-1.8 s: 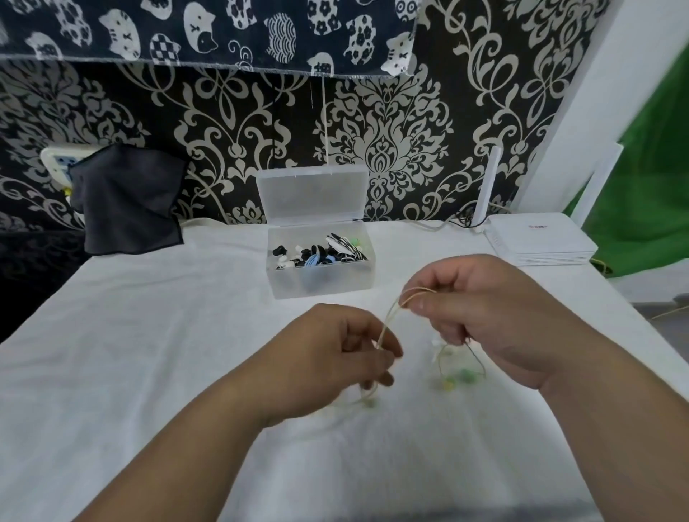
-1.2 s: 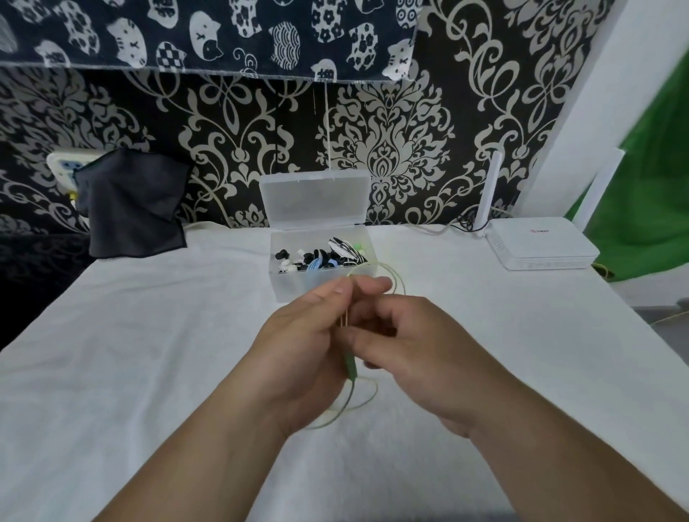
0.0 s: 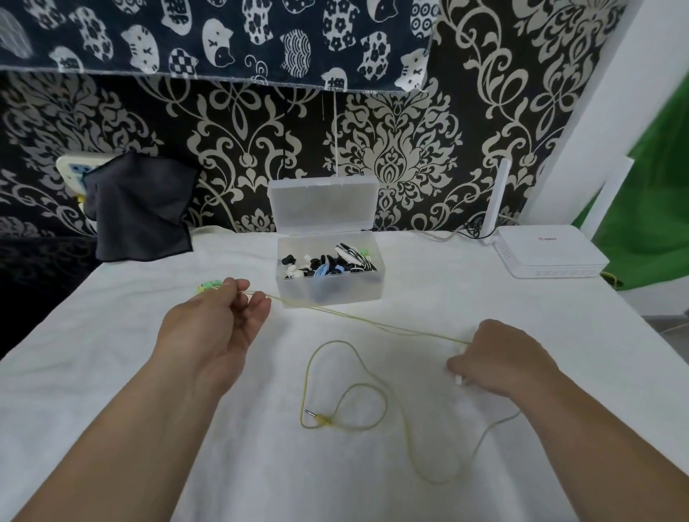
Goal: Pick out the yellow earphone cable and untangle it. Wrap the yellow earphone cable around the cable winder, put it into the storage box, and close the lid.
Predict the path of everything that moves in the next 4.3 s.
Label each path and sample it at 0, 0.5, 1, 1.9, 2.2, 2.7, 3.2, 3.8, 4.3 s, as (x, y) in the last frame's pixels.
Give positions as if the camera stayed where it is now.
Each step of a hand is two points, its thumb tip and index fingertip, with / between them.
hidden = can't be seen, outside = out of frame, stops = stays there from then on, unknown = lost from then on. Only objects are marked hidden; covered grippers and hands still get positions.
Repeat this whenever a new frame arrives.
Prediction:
yellow earphone cable: (377, 366) (369, 367) (380, 377) (386, 384) (384, 381) (407, 338) (387, 375) (401, 383) (401, 391)
white cable winder: (461, 366) (446, 316) (375, 314) (375, 329) (373, 334) (353, 321) (361, 328) (367, 332) (383, 339)
left hand: (234, 279)/(250, 284) (275, 303)/(271, 309) (364, 308)/(370, 292) (379, 341)/(376, 318) (367, 343)/(373, 328) (341, 325)/(350, 311) (344, 329)/(357, 320) (353, 337)/(368, 328) (360, 341)/(383, 334)
right hand: (457, 372)/(471, 367) (437, 329)/(442, 312) (372, 336)/(365, 302) (393, 312)/(392, 327) (410, 276)/(411, 292) (559, 224)/(548, 218) (489, 285)/(491, 279) (388, 303)/(396, 331) (417, 270)/(418, 291)

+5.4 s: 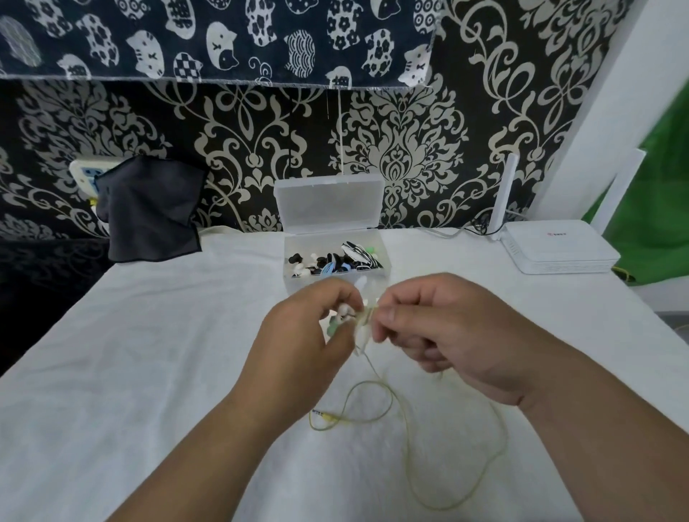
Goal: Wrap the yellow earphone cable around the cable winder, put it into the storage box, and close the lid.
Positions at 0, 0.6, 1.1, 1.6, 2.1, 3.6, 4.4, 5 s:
yellow earphone cable: (398, 396) (393, 391) (389, 387) (396, 392) (387, 388) (380, 374) (372, 342) (370, 355)
white cable winder: (361, 319) (362, 302) (357, 311) (392, 327) (351, 303) (378, 339) (355, 293) (354, 321)
left hand: (354, 320)/(366, 314) (354, 307)/(359, 293) (347, 314)/(359, 310) (380, 336)/(386, 326) (345, 311)/(349, 300) (369, 338)/(381, 336) (354, 301)/(349, 287) (345, 320)/(352, 316)
right hand: (376, 316)/(382, 345) (382, 336)/(379, 373) (380, 313)/(382, 348) (407, 299)/(409, 330) (371, 329)/(380, 369) (386, 315)/(400, 335) (370, 321)/(369, 356) (378, 307)/(380, 337)

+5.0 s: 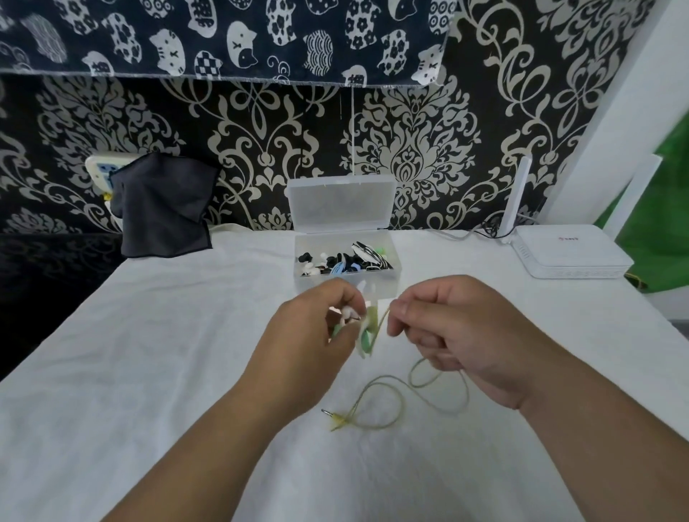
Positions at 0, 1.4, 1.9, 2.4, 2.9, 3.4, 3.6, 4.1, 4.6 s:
yellow earphone cable: (382, 355) (373, 328) (383, 347) (384, 340) (406, 366) (371, 312) (371, 303) (399, 351) (358, 293)
white cable winder: (366, 322) (359, 304) (377, 337) (381, 332) (401, 357) (356, 286) (358, 293) (393, 346) (348, 283)
left hand: (357, 320)/(365, 317) (349, 302)/(358, 301) (363, 330)/(377, 334) (365, 326)/(378, 327) (384, 354)/(398, 354) (348, 292)/(354, 281) (351, 294)/(355, 285) (382, 336)/(397, 337) (339, 289)/(346, 276)
right hand: (391, 308)/(394, 338) (388, 317)/(387, 351) (405, 308)/(416, 321) (429, 279)/(435, 308) (432, 263)/(421, 271) (376, 336)/(376, 377) (378, 328)/(383, 367) (414, 279)/(418, 310) (372, 326)/(371, 366)

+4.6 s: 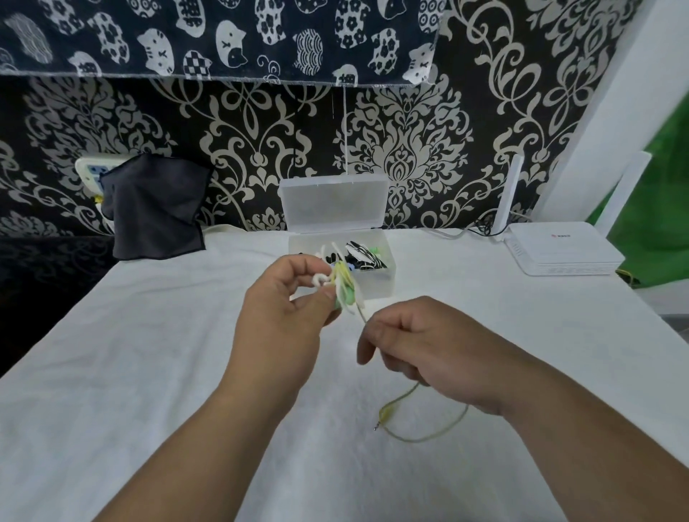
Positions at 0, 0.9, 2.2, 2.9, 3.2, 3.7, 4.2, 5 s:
yellow earphone cable: (350, 293) (383, 339) (358, 302) (393, 318) (347, 289) (355, 304) (386, 347) (356, 308)
white cable winder: (340, 282) (378, 333) (352, 300) (389, 318) (340, 285) (350, 301) (379, 344) (350, 303)
left hand: (332, 288)/(338, 276) (362, 323)/(377, 325) (340, 300)/(350, 296) (379, 318)/(383, 310) (332, 292)/(336, 280) (337, 302)/(343, 298) (371, 331)/(380, 335) (338, 304)/(344, 301)
right hand: (365, 325)/(364, 365) (416, 270)/(412, 300) (383, 296)/(387, 340) (393, 284)/(394, 320) (362, 327)/(364, 366) (376, 303)/(375, 339) (388, 297)/(391, 328) (374, 334)/(368, 362)

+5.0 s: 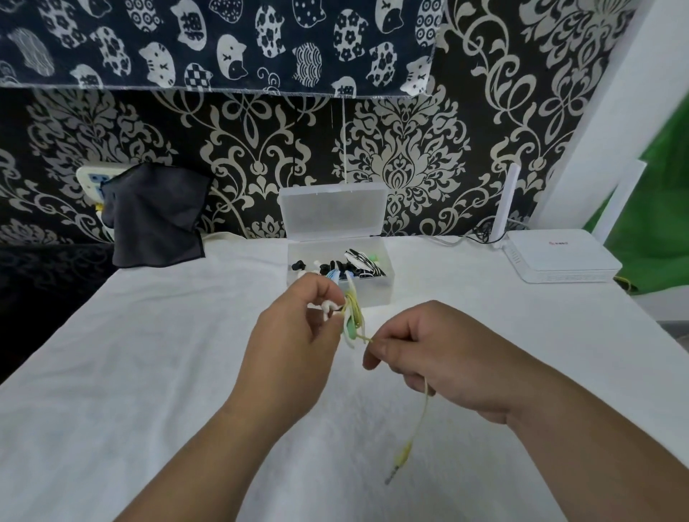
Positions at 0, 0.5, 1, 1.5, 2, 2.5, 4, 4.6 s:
yellow earphone cable: (355, 317) (380, 357) (359, 300) (363, 327) (365, 327) (372, 318) (357, 359) (360, 344)
white cable winder: (349, 312) (376, 353) (355, 301) (357, 324) (359, 319) (363, 312) (360, 346) (365, 341)
left hand: (337, 312)/(343, 310) (364, 340)/(378, 343) (348, 306)/(349, 296) (343, 329)/(361, 326) (365, 331)/(373, 323) (364, 310)/(374, 301) (345, 346)/(352, 340) (376, 358)/(376, 313)
right hand: (373, 343)/(367, 371) (400, 288)/(402, 324) (380, 324)/(370, 358) (376, 326)/(383, 360) (358, 317)/(380, 327) (367, 316)/(368, 320) (368, 338)/(342, 323) (371, 327)/(368, 310)

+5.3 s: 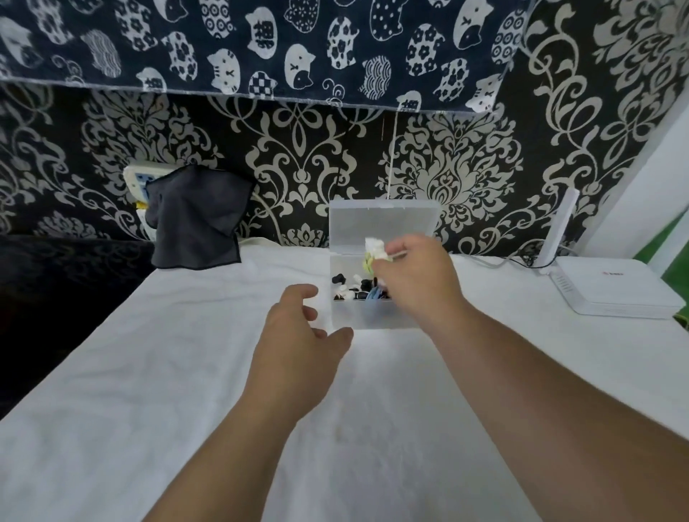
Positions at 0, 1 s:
yellow earphone cable: (372, 263) (351, 287)
white cable winder: (377, 254) (357, 282)
left hand: (347, 322)/(318, 282) (326, 309)/(304, 270)
right hand: (373, 264)/(380, 256) (419, 248)/(396, 195)

